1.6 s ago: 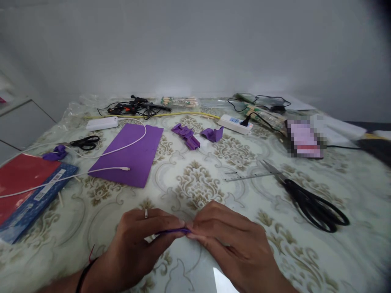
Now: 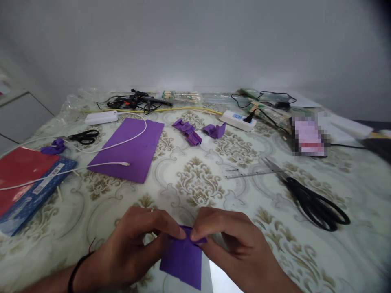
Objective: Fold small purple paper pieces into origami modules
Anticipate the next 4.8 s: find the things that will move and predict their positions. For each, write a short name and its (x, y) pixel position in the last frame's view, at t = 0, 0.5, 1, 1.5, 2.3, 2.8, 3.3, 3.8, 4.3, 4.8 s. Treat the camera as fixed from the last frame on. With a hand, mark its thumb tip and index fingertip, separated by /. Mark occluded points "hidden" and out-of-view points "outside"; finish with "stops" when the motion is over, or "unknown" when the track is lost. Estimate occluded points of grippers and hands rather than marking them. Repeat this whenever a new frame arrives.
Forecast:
small purple paper piece: (183, 258) (182, 264) (187, 245) (187, 245) (186, 234) (182, 237) (181, 245) (181, 262) (186, 251) (182, 246)
left hand: (174, 233)/(184, 242) (170, 243)/(182, 263) (180, 235)/(174, 240) (177, 227)/(178, 229) (181, 228)/(183, 225) (177, 224)/(182, 219) (174, 227)/(183, 226) (173, 231)/(180, 242) (181, 235)/(183, 237) (177, 223)/(177, 237)
right hand: (194, 232)/(188, 242) (203, 244)/(193, 267) (189, 224)/(191, 228) (188, 221)/(187, 225) (188, 217)/(188, 226) (187, 220)/(189, 232) (189, 226)/(191, 241) (185, 232)/(182, 236) (180, 225)/(179, 234) (180, 222)/(174, 233)

